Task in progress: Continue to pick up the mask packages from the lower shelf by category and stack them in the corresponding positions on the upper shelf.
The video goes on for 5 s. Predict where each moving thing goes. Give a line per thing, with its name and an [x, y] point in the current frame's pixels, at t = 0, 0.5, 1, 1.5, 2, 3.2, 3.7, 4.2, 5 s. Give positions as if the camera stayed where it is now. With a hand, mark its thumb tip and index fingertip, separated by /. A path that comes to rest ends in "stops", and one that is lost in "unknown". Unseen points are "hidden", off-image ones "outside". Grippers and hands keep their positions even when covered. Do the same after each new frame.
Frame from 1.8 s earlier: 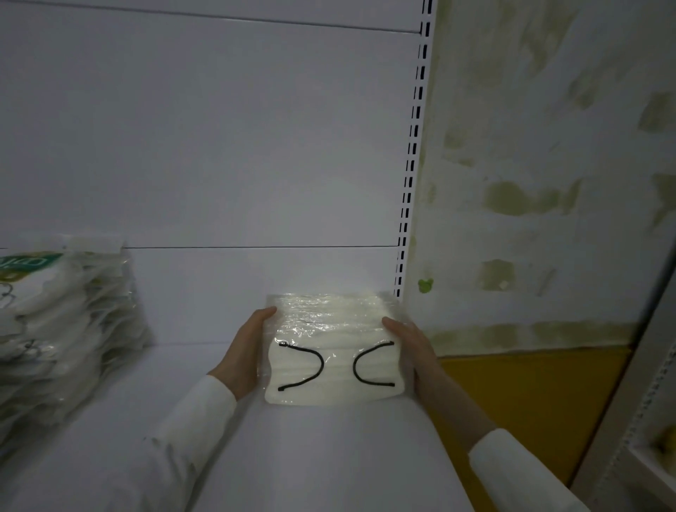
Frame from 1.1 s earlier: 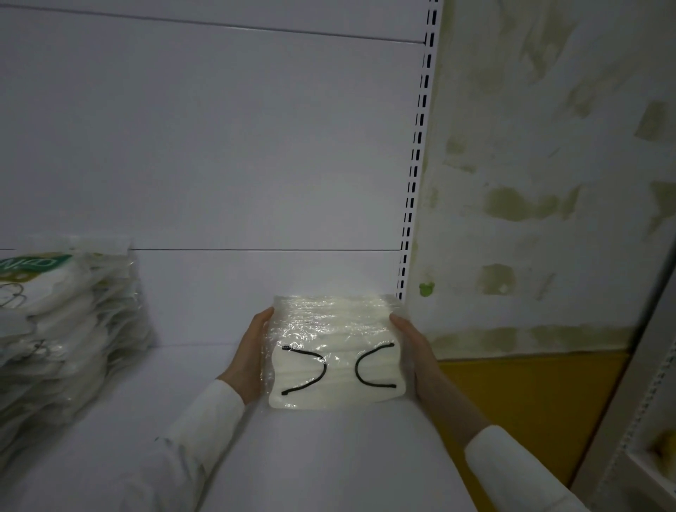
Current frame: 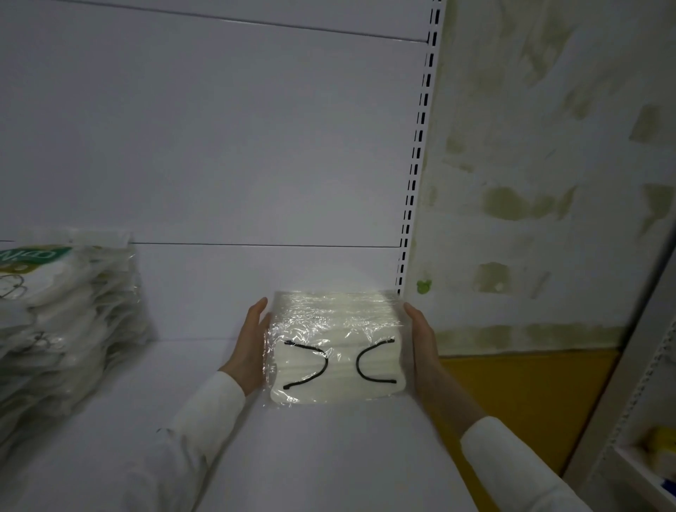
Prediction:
stack of green-label N95 mask packs: [42, 343] [42, 343] [42, 343] [42, 343] [42, 343] [42, 343] [42, 343] [42, 343] [127, 388]
left hand: [273, 298]/[296, 308] [271, 299]/[297, 316] [271, 300]/[295, 316] [274, 301]/[294, 310] [270, 299]/[276, 307] outside outside outside outside
right hand: [397, 303]/[376, 314] [398, 303]/[377, 315] [398, 304]/[376, 317] [398, 307]/[375, 318] [415, 307]/[419, 302] [110, 350]/[100, 341] [49, 263]/[88, 277] [24, 214]/[21, 228] outside/[5, 264]

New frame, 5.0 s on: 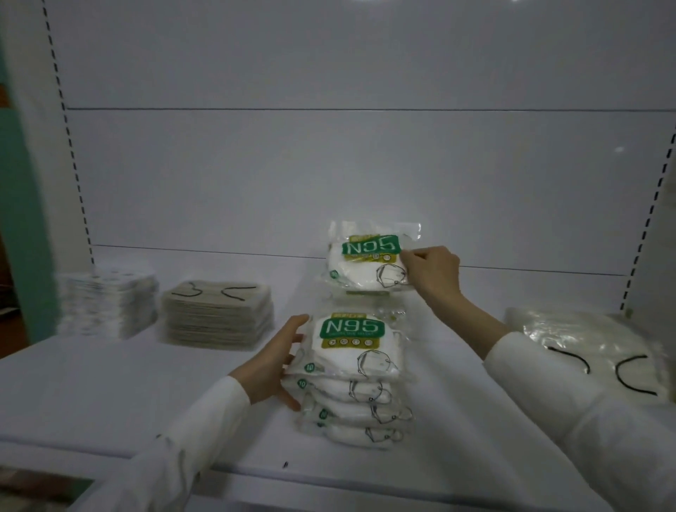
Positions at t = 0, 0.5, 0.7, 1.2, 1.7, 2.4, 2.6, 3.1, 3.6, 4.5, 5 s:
stack of green-label N95 mask packs: [351, 378] [350, 382] [352, 375] [447, 402] [455, 385] [446, 384] [447, 384] [446, 365] [449, 356] [458, 359] [467, 353]
single green-label N95 mask pack: [372, 257] [354, 327] [358, 331] [478, 360] [500, 379] [485, 377] [482, 378] [471, 363] [470, 356] [471, 363] [479, 360]
left hand: [306, 316]/[316, 339] [322, 316]/[331, 342] [331, 323]/[332, 342] [436, 346]/[440, 349] [493, 385]/[450, 329] [483, 365]/[449, 336] [482, 364]/[444, 328] [467, 345]/[428, 313] [460, 329]/[428, 306] [457, 333]/[438, 322] [440, 347]/[449, 353]
right hand: [406, 251]/[403, 272] [388, 308]/[403, 331] [379, 318]/[381, 354] [509, 354]/[480, 360] [518, 392]/[515, 342] [489, 379]/[481, 354] [486, 384]/[478, 358] [475, 349]/[472, 339] [477, 320]/[472, 328] [475, 346]/[479, 335] [479, 334]/[517, 300]

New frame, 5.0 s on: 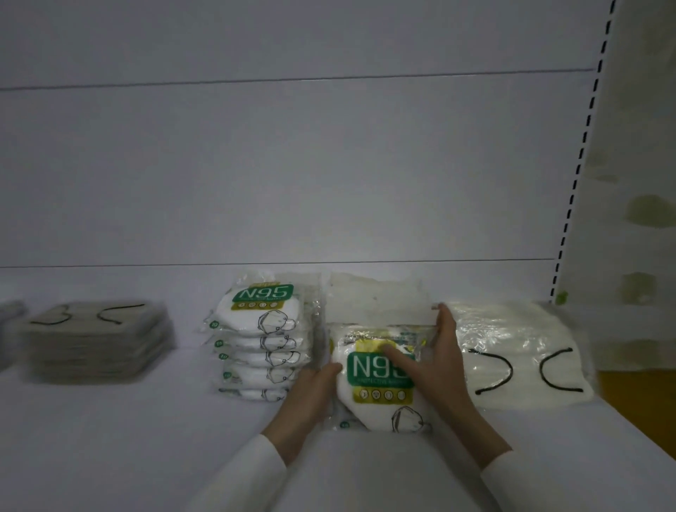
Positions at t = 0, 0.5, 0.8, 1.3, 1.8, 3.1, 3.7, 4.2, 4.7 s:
stack of green-label N95 mask packs: [262, 338] [262, 338] [256, 339] [270, 342] [246, 358] [269, 365] [259, 368] stops
left hand: [340, 365]/[349, 372] [163, 273]/[176, 288] [213, 290]/[217, 332] [218, 292]/[245, 332] [190, 352]/[224, 306] [241, 337]/[252, 330] [241, 345]/[230, 315] [208, 336]/[197, 296] [22, 363]/[63, 325]
right hand: [377, 349]/[431, 300] [311, 309]/[310, 288] [275, 282]/[279, 305] [267, 304]/[301, 319] [230, 377]/[286, 325] [283, 344]/[293, 330] [274, 343]/[316, 303] [264, 345]/[263, 303] [172, 359]/[168, 310]

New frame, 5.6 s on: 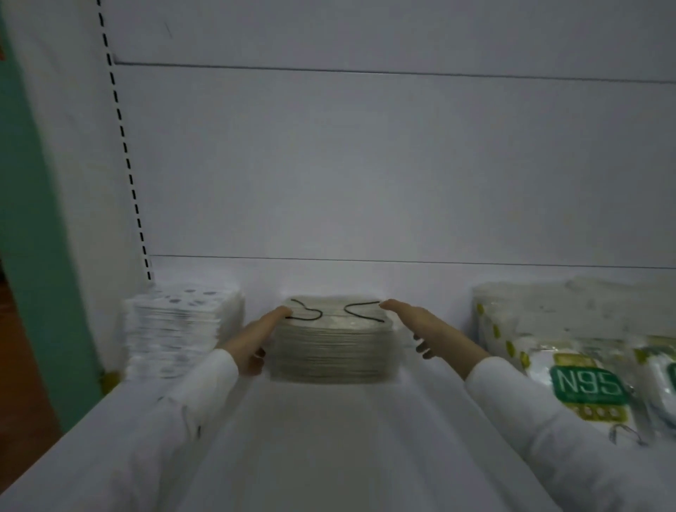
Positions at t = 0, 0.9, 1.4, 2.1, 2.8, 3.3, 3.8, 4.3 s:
stack of grey masks with black ear loops: [334, 338] [352, 332] [381, 346] [386, 346] [387, 363] stops
left hand: [300, 309]/[287, 337] [302, 337]/[315, 320] [358, 348]/[347, 323] [354, 330]/[359, 328] [353, 326]/[334, 322] [348, 329]/[355, 337] [342, 314]/[355, 318] [351, 326]/[338, 323]
right hand: [380, 301]/[401, 315] [400, 348]/[395, 326] [425, 362]/[426, 316] [425, 336]/[421, 323] [440, 342]/[435, 339] [439, 334]/[438, 331] [439, 322]/[433, 325] [436, 324]/[463, 307]

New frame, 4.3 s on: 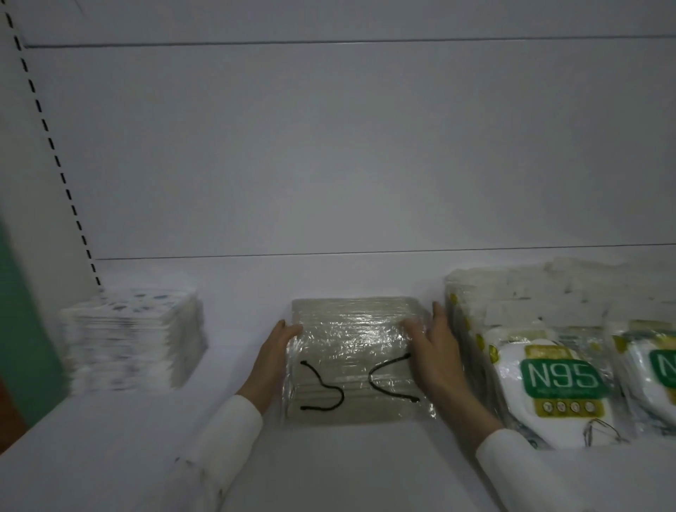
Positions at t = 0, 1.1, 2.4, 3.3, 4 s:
stack of white blue-patterned masks: [134, 340] [134, 340] [154, 330] [199, 357] [199, 371]
left hand: [308, 325]/[302, 321] [36, 293]/[44, 292] [89, 340]/[123, 289] [180, 351]/[187, 322] [175, 372]/[180, 335]
right hand: [402, 318]/[433, 298] [185, 295]/[208, 318] [173, 348]/[234, 300] [220, 365]/[227, 320] [210, 361]/[245, 325]

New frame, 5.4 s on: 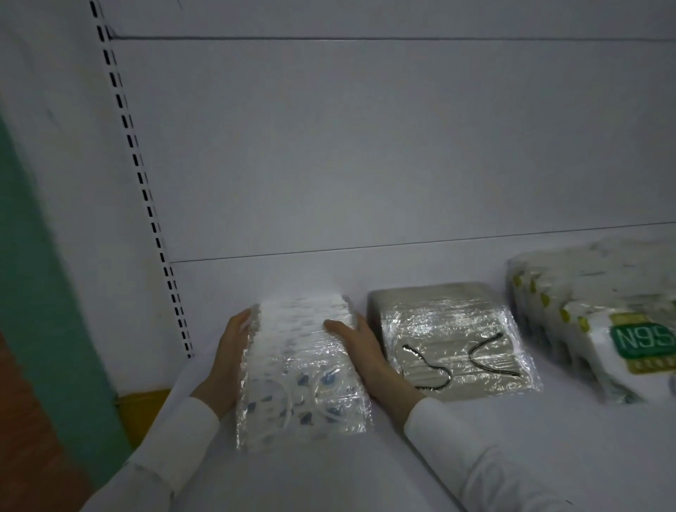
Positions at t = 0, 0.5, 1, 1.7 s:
left hand: [260, 315]/[266, 312] [246, 324]/[260, 317] [256, 325]/[261, 323] [278, 330]/[286, 316]
right hand: [314, 320]/[339, 302] [333, 312]/[360, 302] [323, 320]/[346, 302] [355, 335]/[345, 305]

